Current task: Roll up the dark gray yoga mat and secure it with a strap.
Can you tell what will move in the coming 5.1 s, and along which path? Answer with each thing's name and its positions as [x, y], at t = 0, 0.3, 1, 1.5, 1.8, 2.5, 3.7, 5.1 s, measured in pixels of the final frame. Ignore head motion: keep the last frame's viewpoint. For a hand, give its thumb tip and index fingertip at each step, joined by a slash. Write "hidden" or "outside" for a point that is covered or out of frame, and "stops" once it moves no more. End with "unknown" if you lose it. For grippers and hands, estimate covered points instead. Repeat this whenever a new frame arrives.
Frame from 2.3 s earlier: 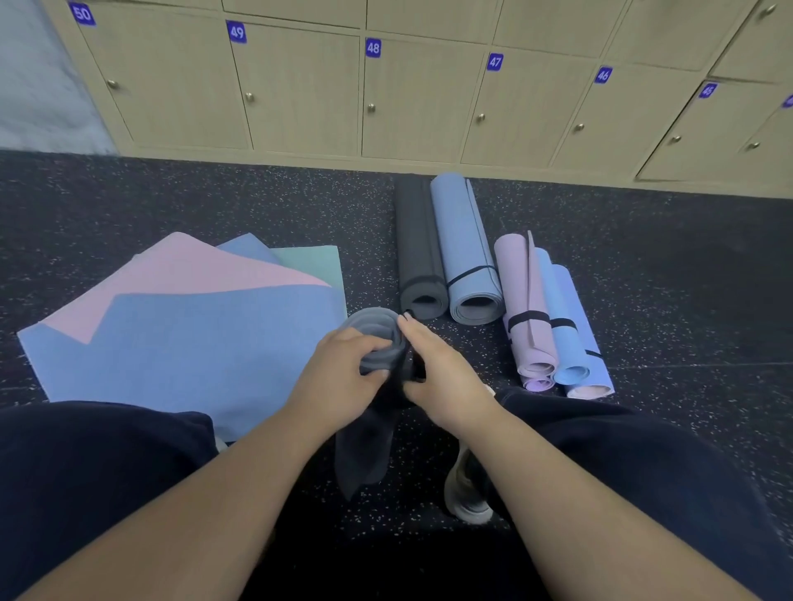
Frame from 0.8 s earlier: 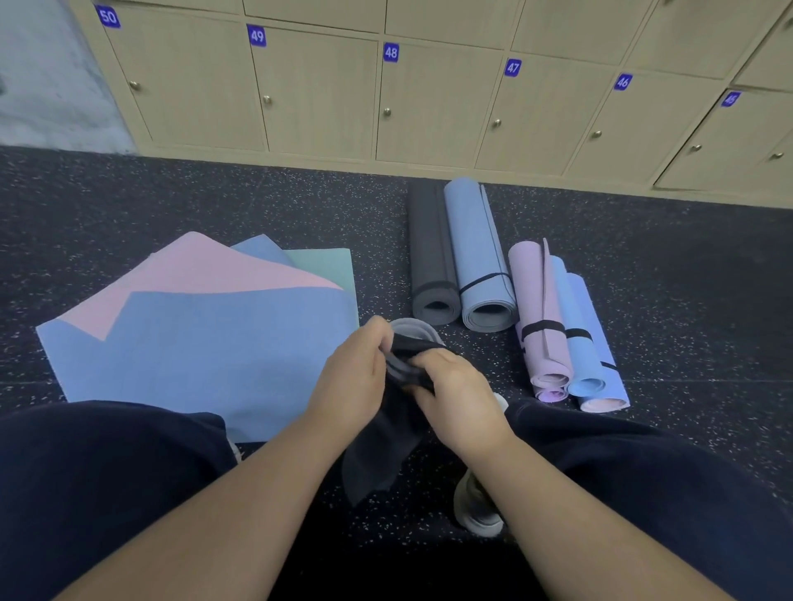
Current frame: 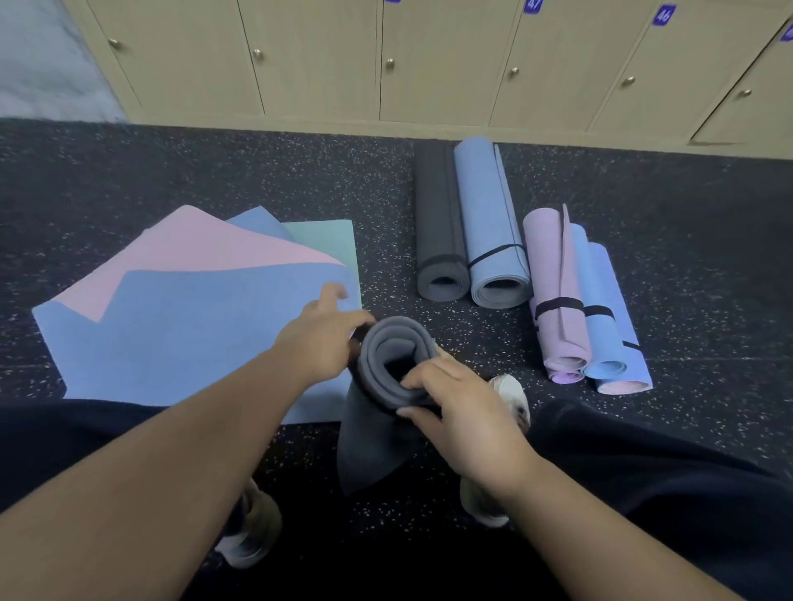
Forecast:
gray yoga mat: [387, 403] [397, 403] [372, 403] [347, 397] [353, 402] [353, 379] [441, 319] [487, 195]
black elastic strap: [359, 362] [383, 391] [371, 413] [344, 408] [352, 409] [349, 400] hidden [492, 206]
left hand: [357, 337]/[373, 331] [364, 362]/[362, 365] [341, 413]/[343, 371] [328, 385]/[327, 352] [337, 385]/[344, 355] [332, 356]/[335, 331] [433, 365]/[442, 295] [476, 244]/[506, 206]
right hand: [400, 413]/[403, 389] [416, 392]/[422, 370] [383, 390]/[383, 360] [376, 430]/[359, 392] [373, 412]/[379, 403] [364, 433]/[367, 407] [435, 356]/[440, 348] [512, 250]/[511, 205]

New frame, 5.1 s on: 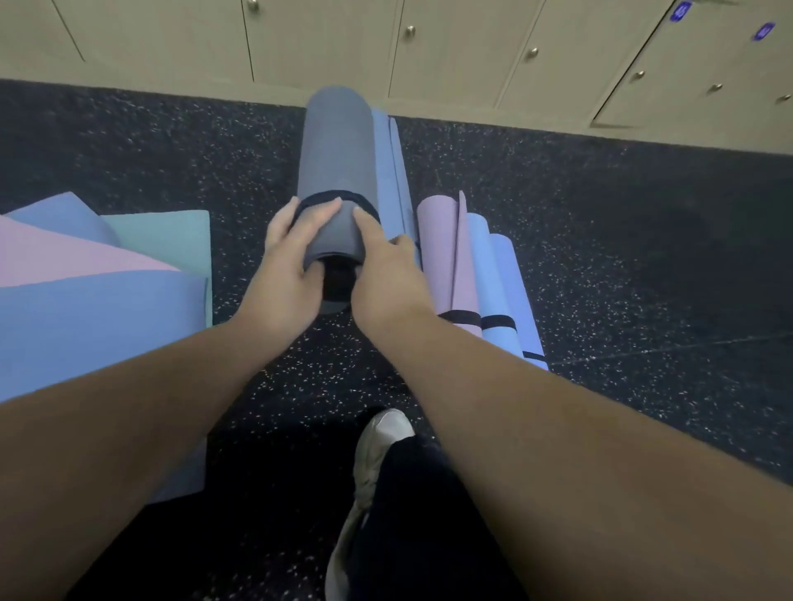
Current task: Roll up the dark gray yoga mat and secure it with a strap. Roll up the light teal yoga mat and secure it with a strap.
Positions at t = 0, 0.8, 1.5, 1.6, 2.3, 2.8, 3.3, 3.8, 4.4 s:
gray yoga mat: [337, 180] [301, 213] [323, 233] stops
black elastic strap: [338, 197] [349, 243] [361, 252] stops
light blue yoga mat: [68, 332] [68, 332] [68, 332] [68, 332] outside outside outside [124, 239] [204, 332]
left hand: [309, 257]/[342, 199] [279, 341]/[271, 301] [214, 449]/[224, 394] [212, 474]/[228, 414] [148, 461]/[162, 443] outside outside outside [113, 462]/[166, 405]
right hand: [362, 266]/[357, 197] [340, 302]/[351, 272] [310, 318]/[312, 287] [293, 344]/[289, 311] [210, 378]/[205, 360] [45, 351]/[46, 316] outside outside [244, 450]/[320, 396]

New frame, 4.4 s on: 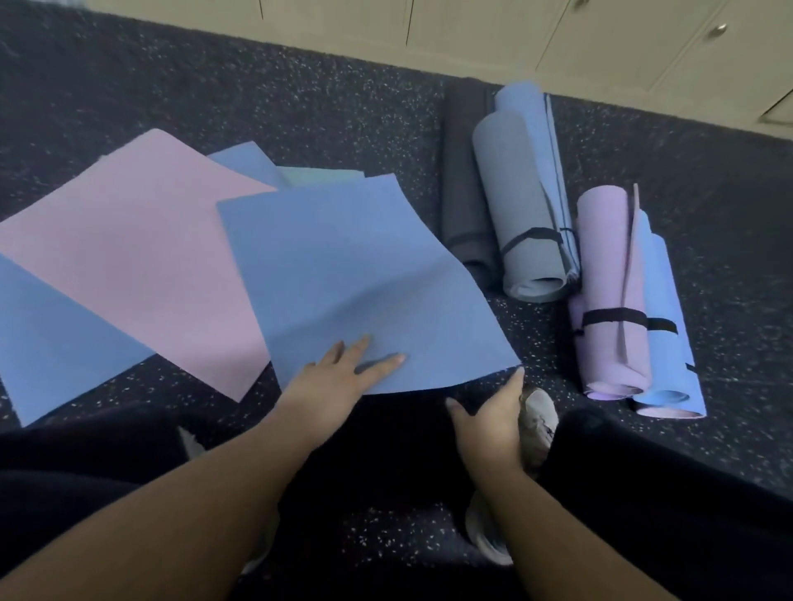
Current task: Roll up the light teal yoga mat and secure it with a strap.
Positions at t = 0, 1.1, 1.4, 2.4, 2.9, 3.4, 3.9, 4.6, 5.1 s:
left hand: [345, 384]/[406, 346] [343, 358]/[384, 332] [304, 432]/[317, 397] [312, 425]/[317, 408] [316, 405]/[321, 395] [325, 408]/[325, 411] [317, 419]/[326, 406] [330, 391]/[327, 391] [317, 378]/[325, 364]
right hand: [451, 397]/[516, 364] [426, 404]/[416, 401] [430, 413]/[422, 415] [406, 398]/[399, 388] [398, 402]/[396, 385] [393, 412]/[403, 414] [394, 401]/[406, 390] [390, 416]/[396, 398] [381, 413]/[389, 360]

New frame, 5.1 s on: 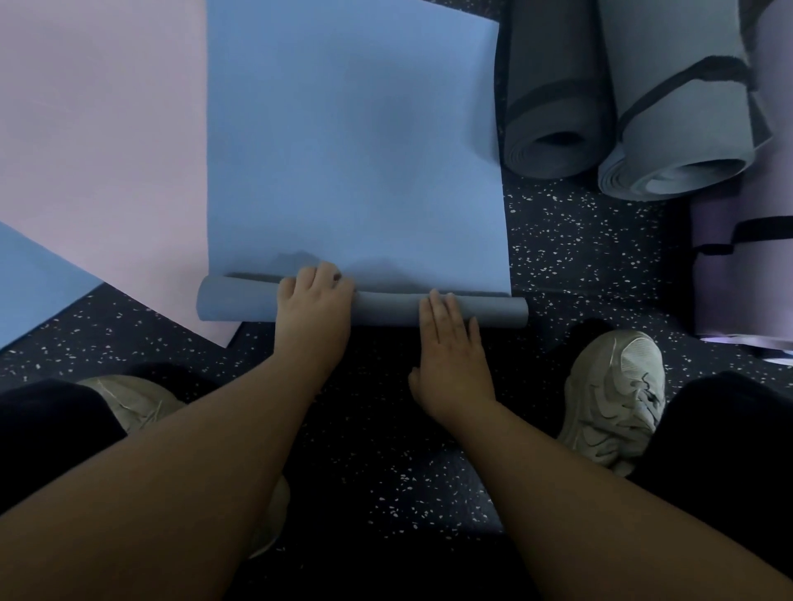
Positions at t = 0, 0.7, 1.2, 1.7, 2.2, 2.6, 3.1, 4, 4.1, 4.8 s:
light blue yoga mat: [357, 167] [358, 153] [346, 166] [331, 254] [330, 244] [330, 237] [326, 227] [327, 202] [326, 201] [347, 324]
left hand: [327, 314]/[337, 296] [371, 302]/[371, 241] [330, 313]/[354, 271] [344, 381]/[346, 362] [361, 382]/[362, 347] [348, 335]/[356, 314] [353, 305]/[351, 276] [363, 276]/[372, 210] [357, 262]/[373, 207] [380, 372]/[395, 328]
right hand: [415, 362]/[427, 291] [430, 322]/[437, 253] [426, 305]/[431, 279] [422, 365]/[425, 349] [425, 334]/[427, 320] [422, 365]/[426, 338] [401, 370]/[424, 298] [442, 321]/[442, 251] [435, 323]/[432, 250] [445, 404]/[440, 360]

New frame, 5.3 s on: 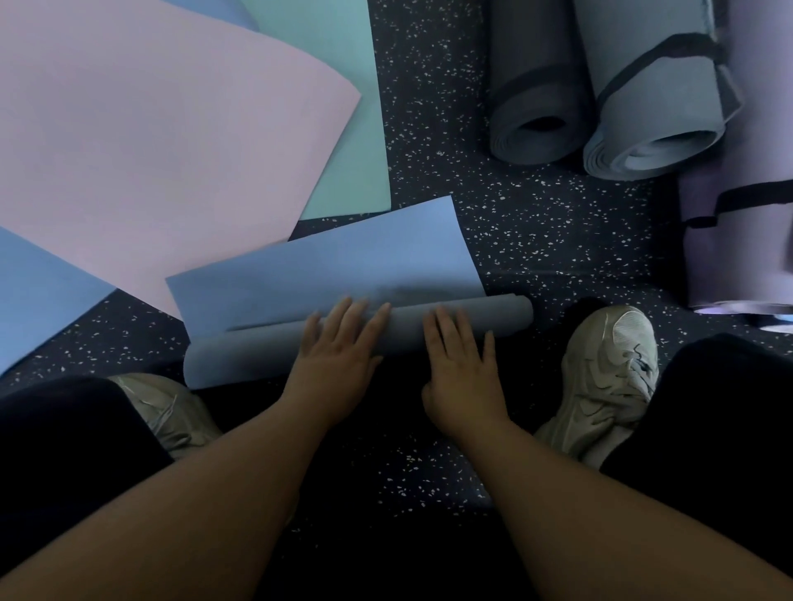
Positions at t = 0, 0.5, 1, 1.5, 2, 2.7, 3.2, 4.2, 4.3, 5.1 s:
light blue yoga mat: [343, 304] [342, 294] [344, 269] [331, 242] [320, 284] [324, 311] [317, 302] [395, 251] [430, 222] hidden
black elastic strap: hidden hidden hidden hidden hidden hidden hidden [483, 261] [486, 235] hidden
left hand: [373, 358]/[375, 312] [373, 356]/[377, 303] [381, 281]/[375, 216] [369, 267]/[392, 205] [348, 299]/[374, 237] [351, 323]/[371, 261] [386, 301]/[364, 254] [423, 275]/[444, 186] [418, 258]/[440, 148] unknown
right hand: [431, 384]/[431, 308] [426, 320]/[419, 248] [434, 325]/[436, 253] [433, 311]/[425, 244] [384, 430]/[350, 378] [353, 505]/[324, 470] [423, 369]/[428, 343] [477, 276]/[503, 238] [481, 254]/[516, 205] unknown

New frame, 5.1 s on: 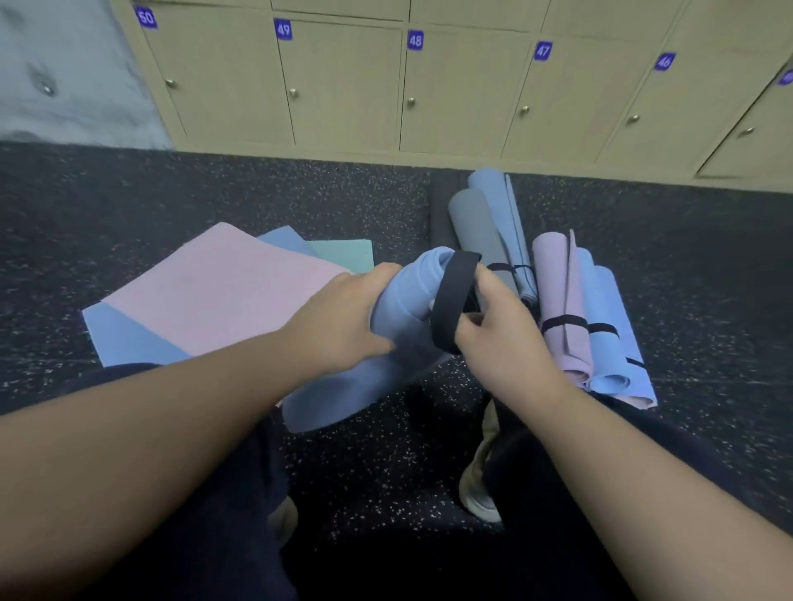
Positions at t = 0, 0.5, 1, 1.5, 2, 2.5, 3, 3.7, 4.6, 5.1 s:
light blue yoga mat: [387, 347] [378, 373] [358, 370] [352, 359] [359, 362] [359, 348] [372, 345] [388, 364] [375, 362] [374, 365]
black elastic strap: [452, 300] [399, 317] [380, 313] [376, 319] [387, 318] [396, 344] [397, 331] [397, 333] [383, 323] [380, 319]
left hand: [393, 341]/[400, 295] [381, 326]/[404, 297] [372, 290]/[379, 306] [358, 301]/[371, 283] [372, 328]/[384, 315] [352, 317]/[358, 296] [353, 302]/[359, 283] [380, 340]/[366, 322] [372, 335]/[369, 312] [373, 313]/[372, 306]
right hand: [450, 311]/[432, 267] [387, 337]/[379, 305] [374, 332]/[362, 299] [369, 325]/[359, 300] [371, 334]/[367, 302] [388, 359]/[403, 316] [417, 332]/[413, 339] [421, 327]/[409, 330] [373, 338]/[380, 305] [354, 347]/[371, 287]

